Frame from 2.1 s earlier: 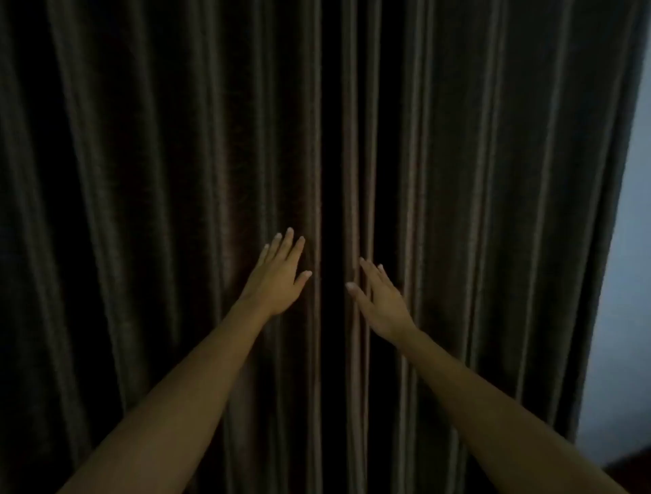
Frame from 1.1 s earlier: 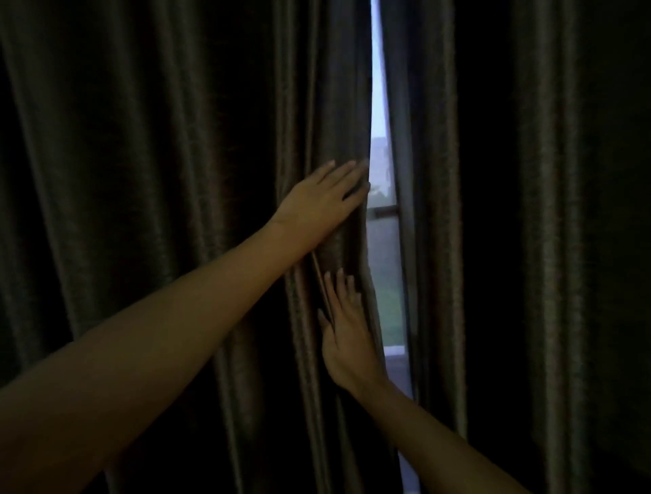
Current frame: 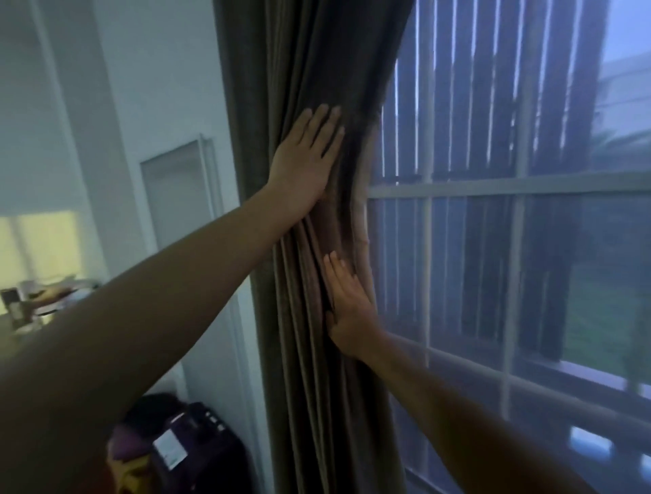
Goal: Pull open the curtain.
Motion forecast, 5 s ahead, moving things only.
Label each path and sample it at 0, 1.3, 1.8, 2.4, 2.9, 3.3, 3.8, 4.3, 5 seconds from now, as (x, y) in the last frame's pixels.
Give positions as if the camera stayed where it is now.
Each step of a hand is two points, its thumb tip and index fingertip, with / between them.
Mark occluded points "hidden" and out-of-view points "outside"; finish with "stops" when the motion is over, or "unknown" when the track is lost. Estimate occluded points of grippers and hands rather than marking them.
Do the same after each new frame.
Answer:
brown curtain panel: (315, 234) (255, 244) (279, 251) (355, 244) hidden hidden hidden hidden hidden
left hand: (327, 167)/(340, 119) (273, 217)/(279, 173) (327, 173)/(325, 123) outside unknown
right hand: (326, 310)/(329, 254) (282, 303)/(272, 263) (328, 289)/(330, 261) outside unknown

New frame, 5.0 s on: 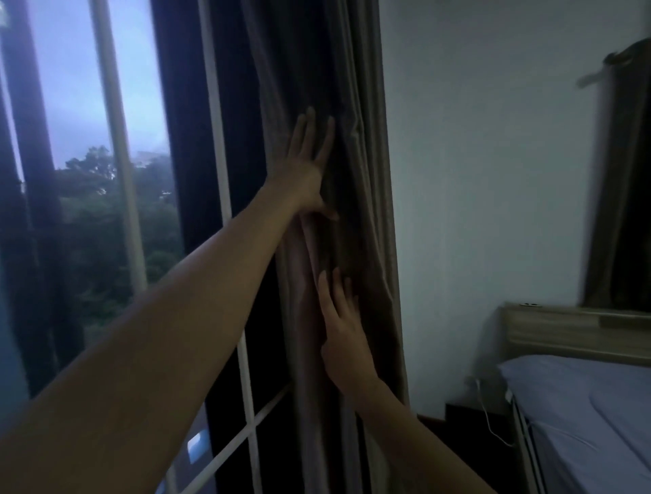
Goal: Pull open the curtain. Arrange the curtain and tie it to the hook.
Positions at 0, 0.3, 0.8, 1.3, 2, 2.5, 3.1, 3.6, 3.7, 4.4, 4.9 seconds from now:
brown curtain panel: (341, 244) (358, 243) (348, 265) (334, 328) (254, 463) (306, 373) (309, 406) (322, 446) (320, 451) (324, 476) (311, 460)
left hand: (339, 219)/(330, 117) (350, 226)/(348, 137) (320, 233)/(333, 145) (274, 255)/(301, 191) (221, 260)/(232, 181) (303, 248)/(232, 177) (249, 396)/(236, 319) (246, 437)/(243, 369) (246, 441)/(248, 372) (281, 474)/(244, 417) (236, 493)/(226, 424)
right hand: (336, 331)/(328, 273) (337, 321)/(336, 269) (327, 353)/(318, 294) (288, 417)/(280, 344) (426, 457)/(406, 414) (377, 325)/(372, 292) (317, 358)/(341, 301) outside/(314, 473) outside/(309, 487) outside (331, 409)/(353, 357)

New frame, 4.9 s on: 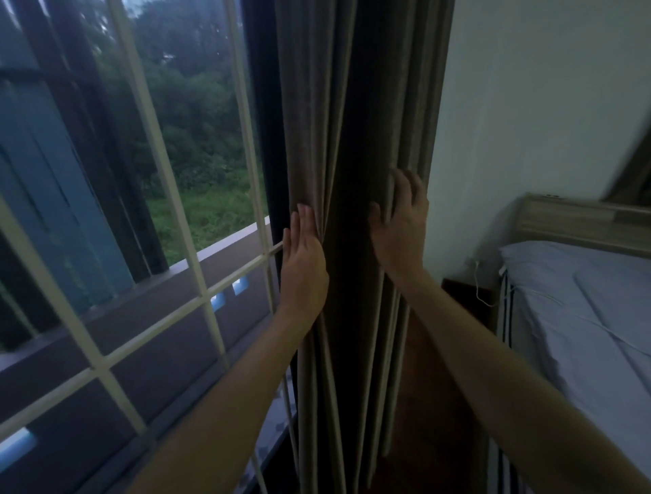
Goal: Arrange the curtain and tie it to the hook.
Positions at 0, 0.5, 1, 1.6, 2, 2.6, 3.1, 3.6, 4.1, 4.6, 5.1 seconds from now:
brown curtain panel: (356, 239) (353, 242) (356, 247) (361, 242) (363, 226) (359, 231) (365, 245) (367, 242) (367, 238) (363, 244) (371, 241)
left hand: (304, 255)/(298, 209) (301, 247)/(301, 208) (313, 248)/(308, 210) (324, 259)/(308, 218) (330, 251)/(313, 216) (330, 251)/(321, 208) (341, 245)/(328, 209) (348, 249)/(324, 216) (342, 249)/(318, 221) (348, 245)/(329, 217) (360, 240)/(336, 214)
right hand: (374, 208)/(396, 171) (350, 298)/(365, 250) (348, 333)/(345, 290) (319, 356)/(321, 314) (385, 226)/(412, 189) (364, 321)/(364, 277) (352, 346)/(348, 305) (335, 367)/(333, 325) (388, 238)/(418, 206) (383, 270)/(386, 235) (378, 331)/(365, 294)

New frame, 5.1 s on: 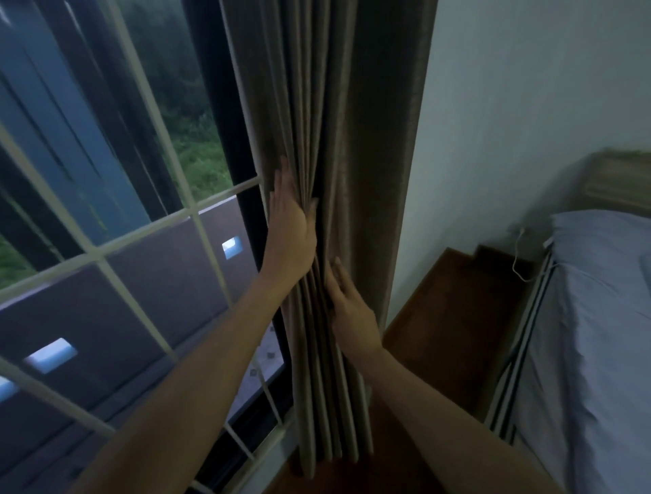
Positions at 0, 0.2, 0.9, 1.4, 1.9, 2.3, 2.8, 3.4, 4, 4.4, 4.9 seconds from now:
brown curtain panel: (336, 199) (344, 196) (358, 182) (327, 187) (338, 173) (339, 184) (349, 170) (335, 164) (321, 175) (318, 189) (322, 199)
left hand: (315, 196)/(290, 162) (332, 194)/(297, 164) (333, 203)/(311, 155) (324, 208)/(310, 155) (352, 209)/(330, 153) (326, 221)/(330, 198) (352, 256)/(345, 236) (344, 250)/(341, 239) (346, 244)/(321, 238) stops
right hand: (338, 305)/(326, 262) (335, 313)/(326, 271) (396, 200)/(438, 163) (346, 293)/(339, 256) (304, 289)/(329, 268) (341, 288)/(344, 287) (345, 277)/(343, 267) (337, 262)/(334, 249) (340, 261)/(330, 256) (356, 287)/(344, 280) (353, 282)/(362, 264)

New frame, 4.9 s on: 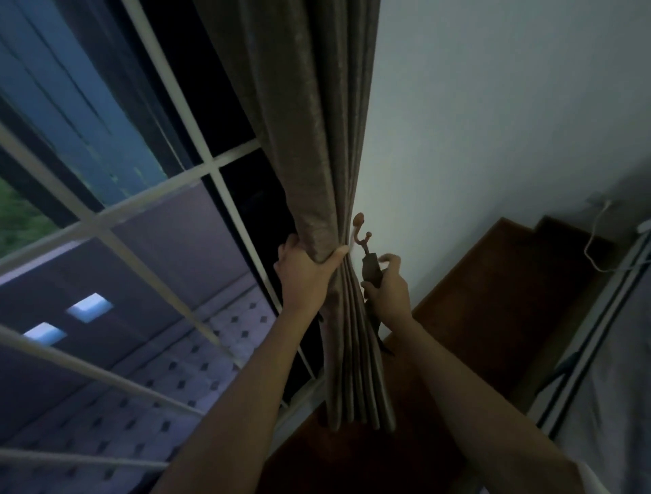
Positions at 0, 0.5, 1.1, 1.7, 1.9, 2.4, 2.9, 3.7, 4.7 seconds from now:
brown curtain panel: (320, 183) (326, 177) (339, 173) (339, 167) (339, 168) (341, 168) (359, 160) (367, 154) (336, 164)
brown fabric curtain tieback: (372, 285) (368, 297) (345, 311) (339, 313) (339, 326) (322, 296) (357, 287) (372, 291) (397, 294)
left hand: (349, 243)/(318, 233) (356, 245)/(322, 229) (365, 258)/(351, 240) (370, 262)/(351, 241) (371, 277)/(342, 241) (300, 291)/(304, 290) (342, 277)/(352, 257) (385, 284)/(370, 251) (363, 284)/(346, 255)
right hand: (364, 285)/(377, 263) (368, 281)/(363, 277) (347, 283)/(364, 251) (351, 283)/(351, 255) (352, 280)/(354, 258) (348, 286)/(349, 264) (363, 286)/(365, 263) (379, 249)/(375, 254) (419, 313)/(413, 290)

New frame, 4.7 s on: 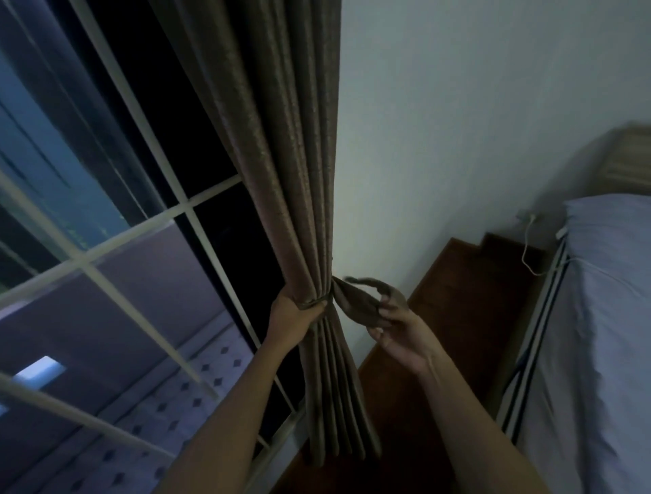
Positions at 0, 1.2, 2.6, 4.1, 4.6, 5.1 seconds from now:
brown curtain panel: (295, 199) (295, 206) (298, 214) (393, 163) (389, 167) (391, 173)
brown fabric curtain tieback: (358, 304) (319, 325) (272, 321) (343, 272) stops
left hand: (329, 300)/(312, 277) (320, 320)/(326, 307) (255, 317)/(257, 310) (323, 265)/(334, 265) (325, 263)/(326, 252) (330, 278)/(331, 251)
right hand: (377, 316)/(371, 299) (338, 306)/(328, 317) (314, 308)/(316, 304) (369, 283)/(343, 249) (359, 277)/(342, 246) (360, 279)/(344, 248)

